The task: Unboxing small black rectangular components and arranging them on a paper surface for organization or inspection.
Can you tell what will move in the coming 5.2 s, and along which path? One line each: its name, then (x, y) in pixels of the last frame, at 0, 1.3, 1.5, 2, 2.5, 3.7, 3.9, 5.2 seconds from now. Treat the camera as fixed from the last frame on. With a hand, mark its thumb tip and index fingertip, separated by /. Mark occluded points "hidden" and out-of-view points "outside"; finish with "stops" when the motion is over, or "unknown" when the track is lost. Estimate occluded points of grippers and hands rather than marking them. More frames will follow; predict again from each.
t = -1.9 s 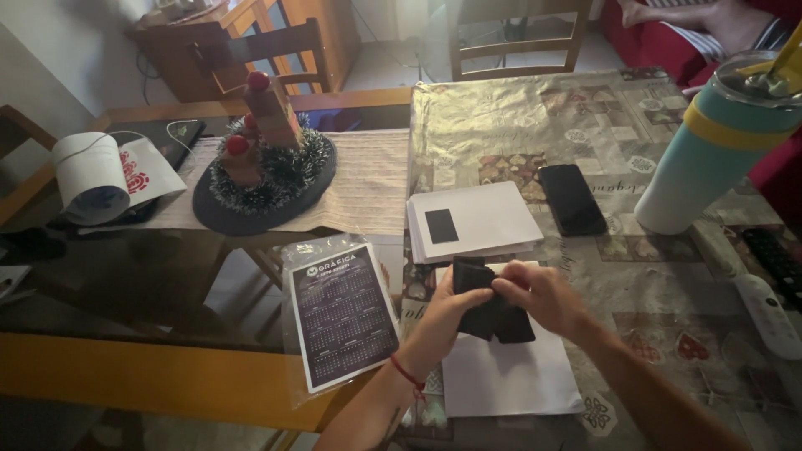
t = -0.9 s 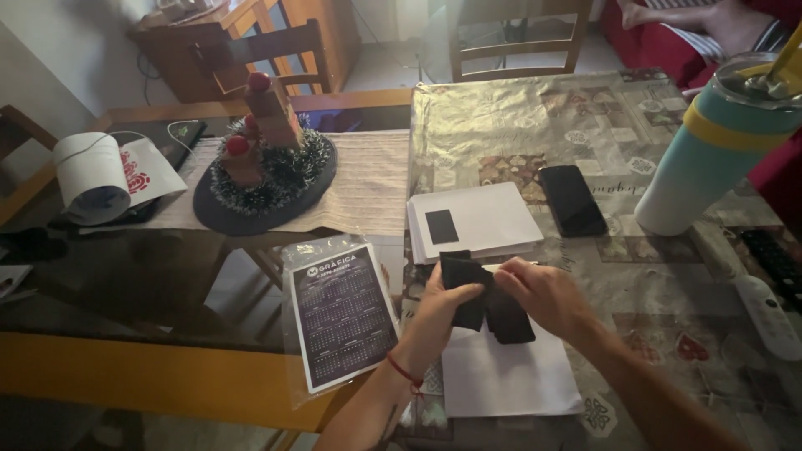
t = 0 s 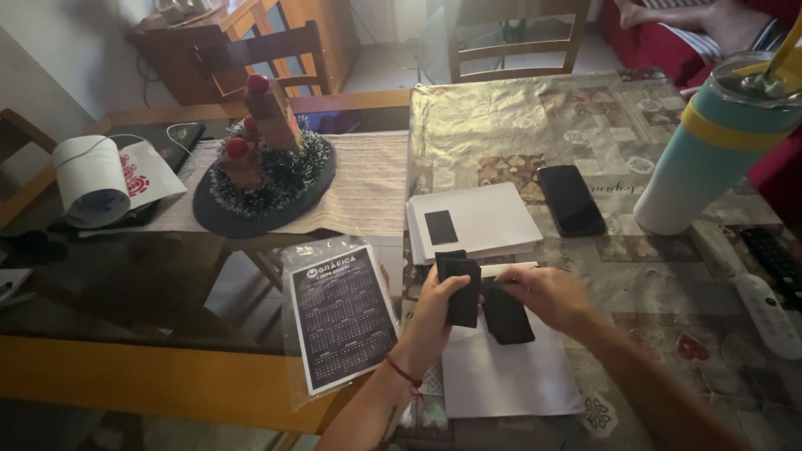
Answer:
right hand: (504, 287)/(500, 278) (505, 282)/(499, 277) (500, 289)/(498, 282) (508, 352)/(487, 286) (501, 351)/(483, 277) (502, 339)/(483, 282) (503, 343)/(486, 283) (491, 288)/(502, 283)

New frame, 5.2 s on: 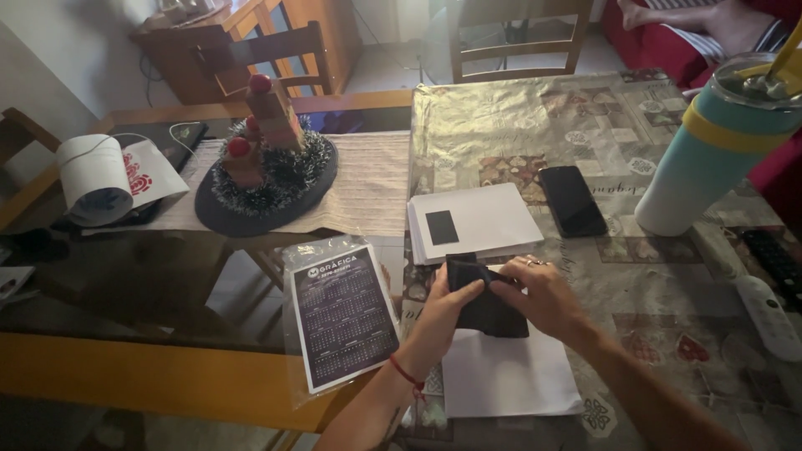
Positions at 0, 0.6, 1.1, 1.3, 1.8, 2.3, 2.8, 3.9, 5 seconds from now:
stack of black rectangular cards: (469, 288) (457, 287) (465, 291) (464, 290) (463, 289) (475, 296) (479, 297) (450, 279) (461, 286)
pile of black rectangular cards: (506, 317) (503, 311) (503, 316) (504, 315) hidden hidden hidden (492, 305) (507, 313)
left hand: (484, 278)/(470, 271) (474, 275)/(462, 268) (493, 290)/(480, 276) (483, 283)/(472, 275) (487, 277)/(474, 270) (496, 283)/(490, 279) (499, 294)/(503, 288) (464, 279)/(465, 273) (479, 284)/(471, 261)
right hand: (491, 289)/(502, 284) (505, 291)/(506, 277) (499, 289)/(501, 280) (500, 290)/(500, 278) (463, 340)/(475, 256) (471, 343)/(471, 262) (481, 337)/(470, 260) (484, 322)/(493, 261) (505, 273)/(514, 248)

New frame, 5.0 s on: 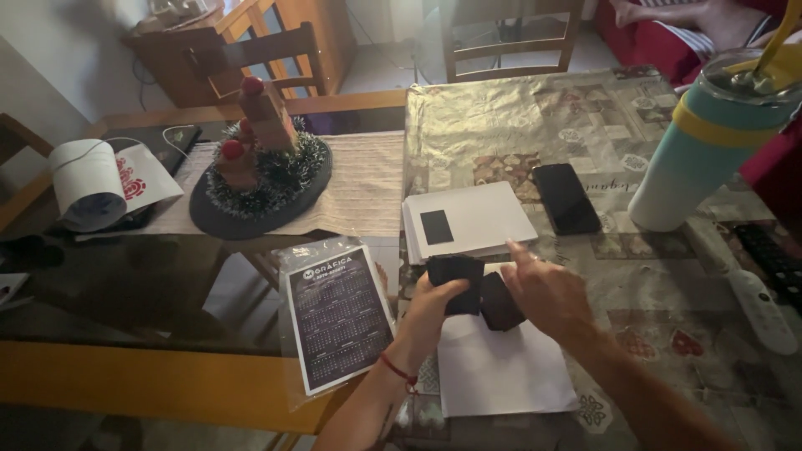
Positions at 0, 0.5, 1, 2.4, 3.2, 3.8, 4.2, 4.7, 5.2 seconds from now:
stack of black rectangular cards: (456, 284) (465, 286) (454, 281) (442, 276) (447, 279) stops
pile of black rectangular cards: (500, 304) (500, 304) (500, 304) (500, 304) (499, 307) (489, 296) (490, 297) (489, 291) (494, 295)
small bunch of black cards: hidden hidden (504, 269) (501, 285) hidden hidden hidden hidden hidden
left hand: (474, 282)/(466, 259) (474, 281)/(470, 275) (473, 279)/(469, 267) (459, 264)/(458, 262) (465, 275)/(463, 266) stops
right hand: (500, 271)/(509, 246) (486, 281)/(501, 285) (507, 262)/(502, 264) (510, 278)/(502, 252) (489, 291)/(504, 252) (473, 317)/(490, 249) (477, 321)/(488, 258) (484, 312)/(491, 256) (484, 325)/(491, 259)

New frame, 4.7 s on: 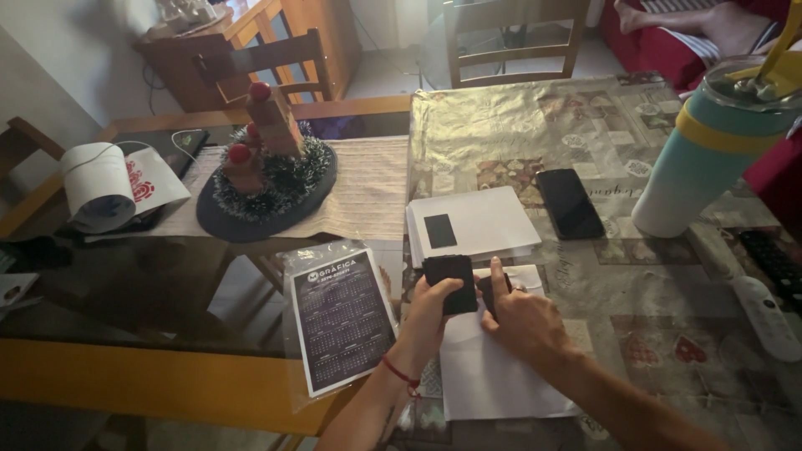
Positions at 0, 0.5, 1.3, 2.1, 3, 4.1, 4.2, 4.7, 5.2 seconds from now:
small bunch of black cards: hidden hidden hidden hidden hidden (505, 276) (508, 279) (538, 283) (532, 290)
left hand: (470, 284)/(466, 275) (469, 281)/(466, 272) (469, 282)/(464, 272) (467, 281)/(464, 273) (487, 282)/(484, 268) (477, 282)/(472, 265) (473, 279)/(468, 265) (458, 294)/(453, 279) (461, 302)/(458, 294)
right hand: (487, 317)/(494, 262) (487, 331)/(494, 264) (490, 343)/(473, 281) (499, 339)/(478, 273) (481, 296)/(482, 259) (506, 272)/(504, 278) (509, 271)/(506, 278) (542, 269)/(548, 283) (535, 280)/(542, 285)

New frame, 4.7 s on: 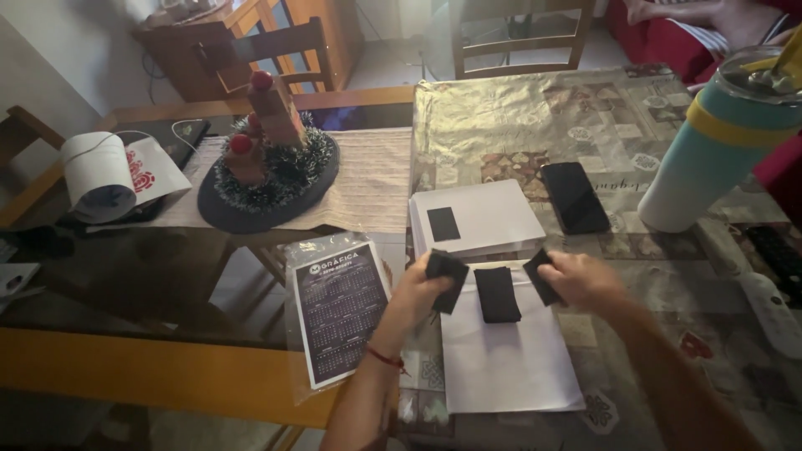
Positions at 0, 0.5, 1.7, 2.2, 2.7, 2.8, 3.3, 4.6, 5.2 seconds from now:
stack of black rectangular cards: (446, 281) (451, 287) (455, 279) (456, 280) (471, 290) (473, 288) (458, 283) (454, 280) (460, 282)
small bunch of black cards: (541, 277) (535, 283) (500, 286) hidden hidden hidden hidden hidden hidden
left hand: (461, 287)/(456, 272) (464, 295)/(461, 287) (476, 274)/(472, 266) (475, 278)/(467, 261) (491, 275)/(486, 271) (489, 270)/(485, 270) (474, 271)/(474, 269) (466, 267)/(468, 267) (482, 281)/(474, 257)
right hand: (546, 263)/(551, 276) (538, 273)/(545, 279) (500, 296)/(504, 267) (494, 294)/(501, 264) (475, 308)/(498, 293) (479, 301)/(500, 296) (513, 262)/(511, 269) (524, 253)/(524, 245) (503, 263)/(497, 264)

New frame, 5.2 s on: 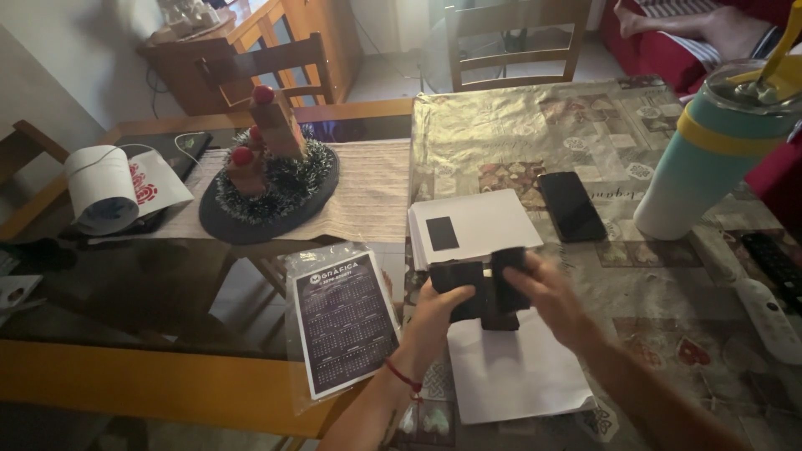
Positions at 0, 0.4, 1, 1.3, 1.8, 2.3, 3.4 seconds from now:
small bunch of black cards: (509, 278) (495, 287) (523, 264) (518, 265) (493, 286) (513, 273) (492, 298)
left hand: (481, 289)/(473, 265) (484, 291)/(480, 264) (463, 272)/(470, 274) (473, 282)/(474, 274) (482, 282)/(472, 271) (469, 270)/(465, 272) (476, 281)/(473, 284)
right hand: (501, 271)/(496, 272) (483, 291)/(485, 282) (517, 256)/(523, 249) (508, 260)/(509, 248) (490, 283)/(487, 285) (506, 276)/(508, 261) (494, 302)/(500, 272)

